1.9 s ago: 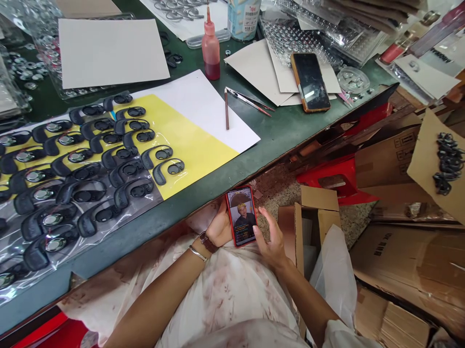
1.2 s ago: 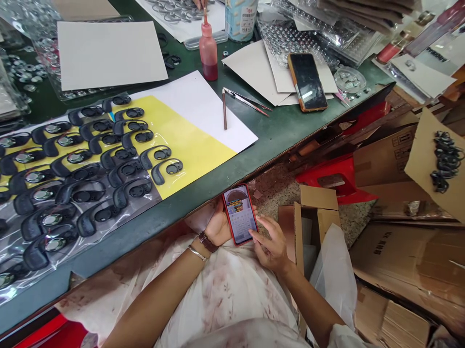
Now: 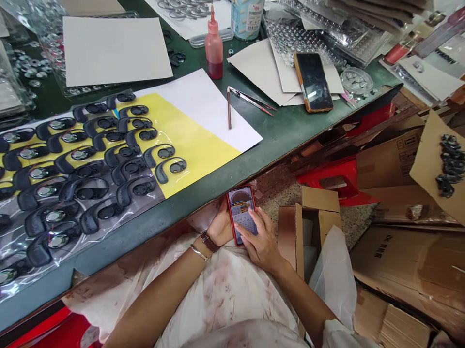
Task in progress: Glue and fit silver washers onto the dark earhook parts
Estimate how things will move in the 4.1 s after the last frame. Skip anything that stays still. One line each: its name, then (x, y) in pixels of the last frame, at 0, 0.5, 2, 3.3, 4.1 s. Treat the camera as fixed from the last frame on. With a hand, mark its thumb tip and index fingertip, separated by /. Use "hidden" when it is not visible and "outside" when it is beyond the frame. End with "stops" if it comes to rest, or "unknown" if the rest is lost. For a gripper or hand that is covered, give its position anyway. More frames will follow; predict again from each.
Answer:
right hand: (247, 238)/(238, 227) (255, 239)/(247, 229) (254, 242)/(246, 230) (250, 234)/(243, 222) (261, 212)/(255, 203)

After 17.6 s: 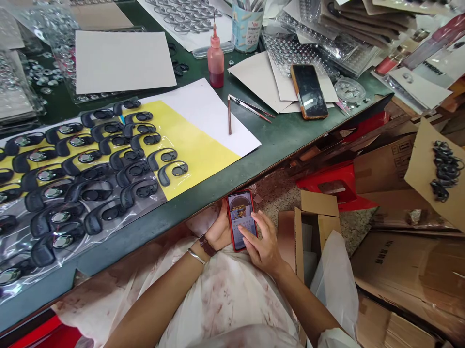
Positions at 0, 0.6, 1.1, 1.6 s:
right hand: (249, 238)/(240, 227) (246, 236)/(238, 226) (255, 233)/(248, 222) (261, 231)/(259, 216)

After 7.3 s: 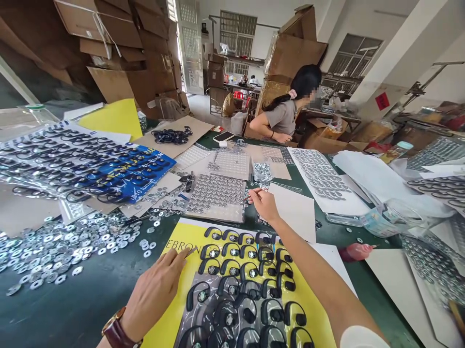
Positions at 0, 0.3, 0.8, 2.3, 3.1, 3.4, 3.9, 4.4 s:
brown picker pencil: (259, 192) (262, 199) hidden (302, 316) (275, 297) (273, 298) (271, 300) (280, 292)
small silver washer: hidden hidden hidden (262, 306) (255, 294) (253, 294) (253, 296) hidden
left hand: (180, 264)/(190, 249) (168, 271)/(189, 250) (177, 267)/(190, 250) (227, 322)/(234, 302) (252, 331)/(253, 292) (255, 338)/(253, 291) (255, 340)/(252, 293) outside/(257, 293)
right hand: (250, 190)/(248, 196) (251, 196)/(248, 202) (249, 201)/(245, 193) (280, 308)/(270, 310) (262, 296)/(259, 301) (261, 299)/(258, 301) (259, 299)/(256, 302) (265, 298)/(260, 305)

